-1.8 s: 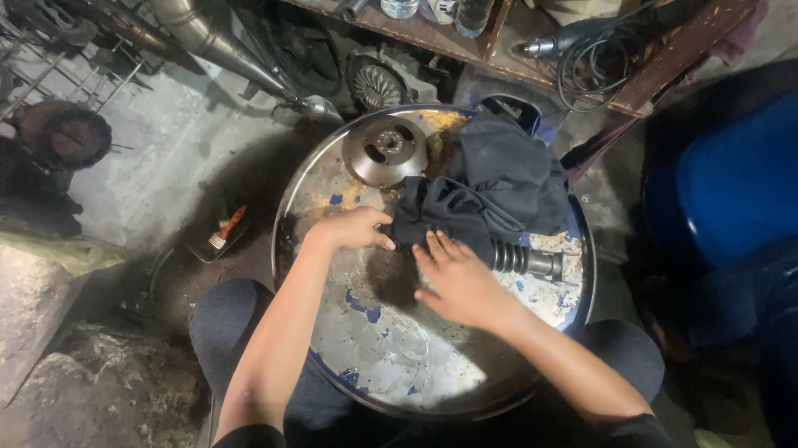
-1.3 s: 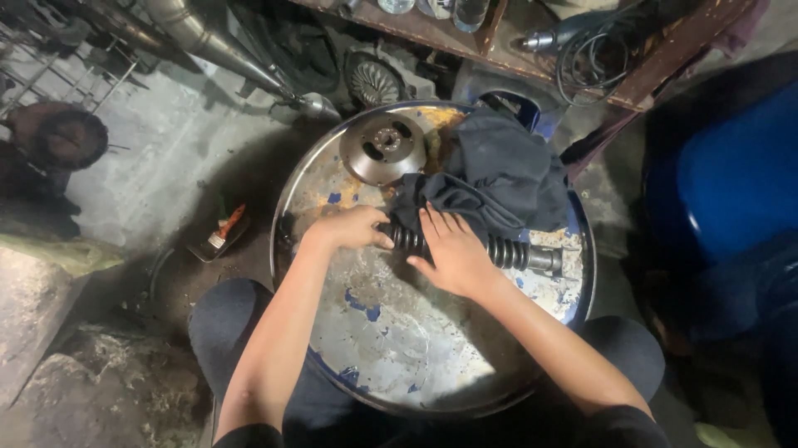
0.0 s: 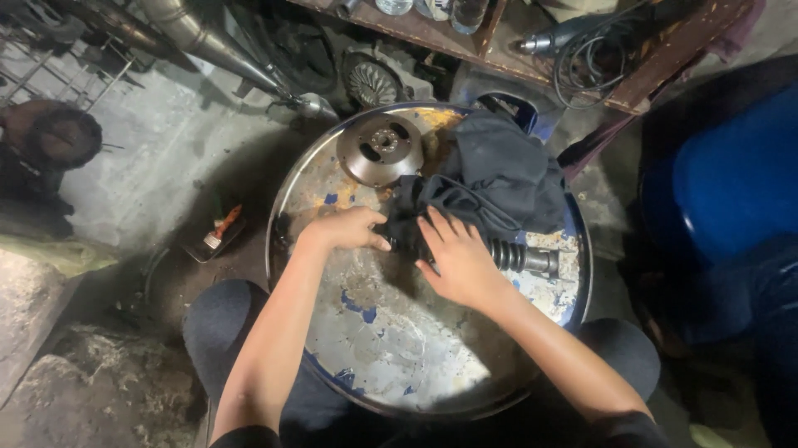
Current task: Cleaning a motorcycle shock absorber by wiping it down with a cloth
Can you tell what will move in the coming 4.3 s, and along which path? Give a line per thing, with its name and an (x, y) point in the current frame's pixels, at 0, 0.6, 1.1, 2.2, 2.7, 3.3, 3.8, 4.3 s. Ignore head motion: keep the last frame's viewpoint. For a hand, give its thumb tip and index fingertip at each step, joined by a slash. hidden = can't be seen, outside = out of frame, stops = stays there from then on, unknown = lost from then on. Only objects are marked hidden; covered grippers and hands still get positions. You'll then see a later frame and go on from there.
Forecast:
left hand: (392, 244)/(385, 221) (388, 248)/(387, 229) (393, 251)/(393, 235) (386, 248)/(384, 230) (384, 249)/(382, 236) (385, 253)/(380, 233) (388, 241)/(397, 210) (404, 246)/(403, 210)
right hand: (420, 264)/(421, 219) (512, 185)/(500, 171) (535, 167)/(528, 151) (389, 286)/(386, 238) (401, 274)/(396, 235) (413, 254)/(417, 251) (398, 256)/(399, 254) (419, 246)/(407, 232)

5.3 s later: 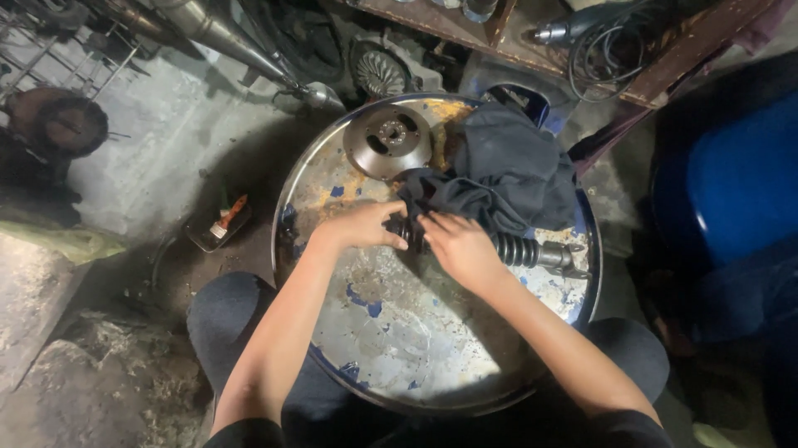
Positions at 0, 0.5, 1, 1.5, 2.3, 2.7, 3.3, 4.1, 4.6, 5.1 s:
left hand: (405, 248)/(408, 222) (405, 246)/(412, 206) (412, 251)/(411, 203) (408, 246)/(415, 204) (411, 243)/(405, 206) (409, 246)/(409, 213) (416, 247)/(407, 208) (413, 247)/(409, 205) (406, 241)/(414, 204) (409, 245)/(410, 220)
right hand: (429, 237)/(421, 221) (423, 253)/(419, 246) (421, 247)/(420, 227) (417, 244)/(418, 228) (439, 229)/(435, 226) (424, 247)/(419, 239) (427, 242)/(417, 231) (444, 245)/(426, 237) (412, 250)/(399, 241) (462, 236)/(449, 226)

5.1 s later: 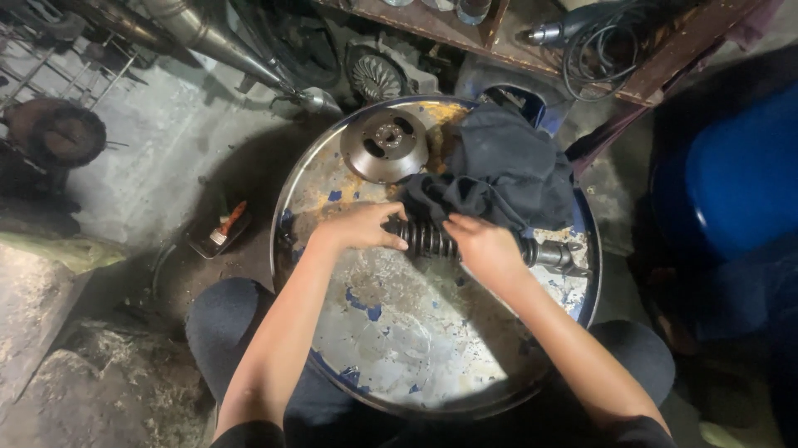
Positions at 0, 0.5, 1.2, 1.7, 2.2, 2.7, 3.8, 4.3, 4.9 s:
left hand: (407, 247)/(407, 222) (408, 245)/(409, 204) (408, 248)/(407, 224) stops
right hand: (460, 236)/(447, 227) (412, 258)/(406, 237) (449, 238)/(448, 232) (419, 241)/(414, 234) (443, 241)/(438, 234) (421, 244)/(417, 238) (437, 245)/(433, 240) (426, 244)/(424, 241) (435, 242)/(434, 232)

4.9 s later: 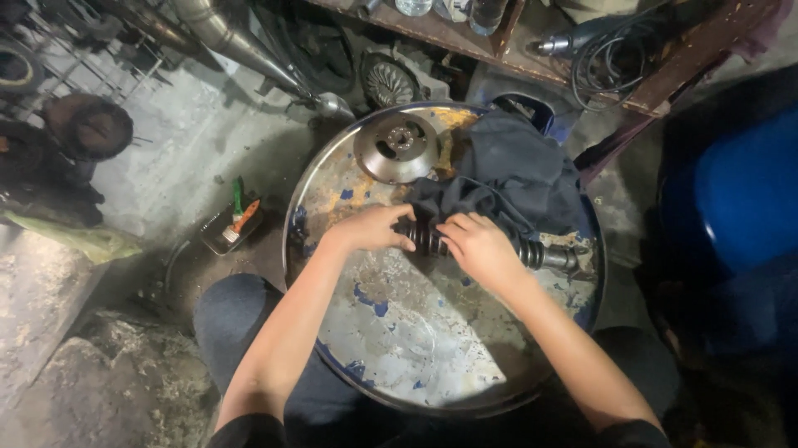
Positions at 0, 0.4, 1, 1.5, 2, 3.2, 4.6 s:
right hand: (443, 240)/(443, 231) (423, 248)/(417, 239) (471, 247)/(470, 239) (423, 272)/(432, 233) (446, 278)/(426, 233) (432, 260)/(413, 232) (442, 257)/(432, 237)

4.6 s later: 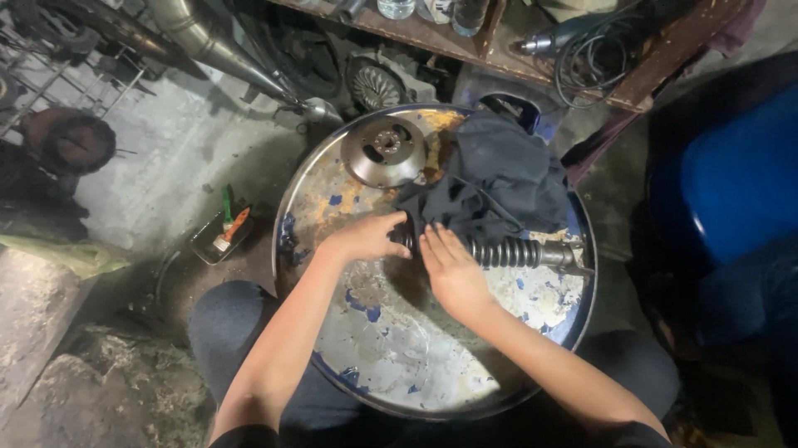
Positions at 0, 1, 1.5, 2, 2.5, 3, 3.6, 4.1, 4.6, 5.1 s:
right hand: (432, 258)/(421, 239) (429, 278)/(416, 248) (420, 260)/(412, 234) (413, 270)/(409, 233) (417, 287)/(413, 248) (418, 276)/(413, 248) (427, 266)/(415, 247) stops

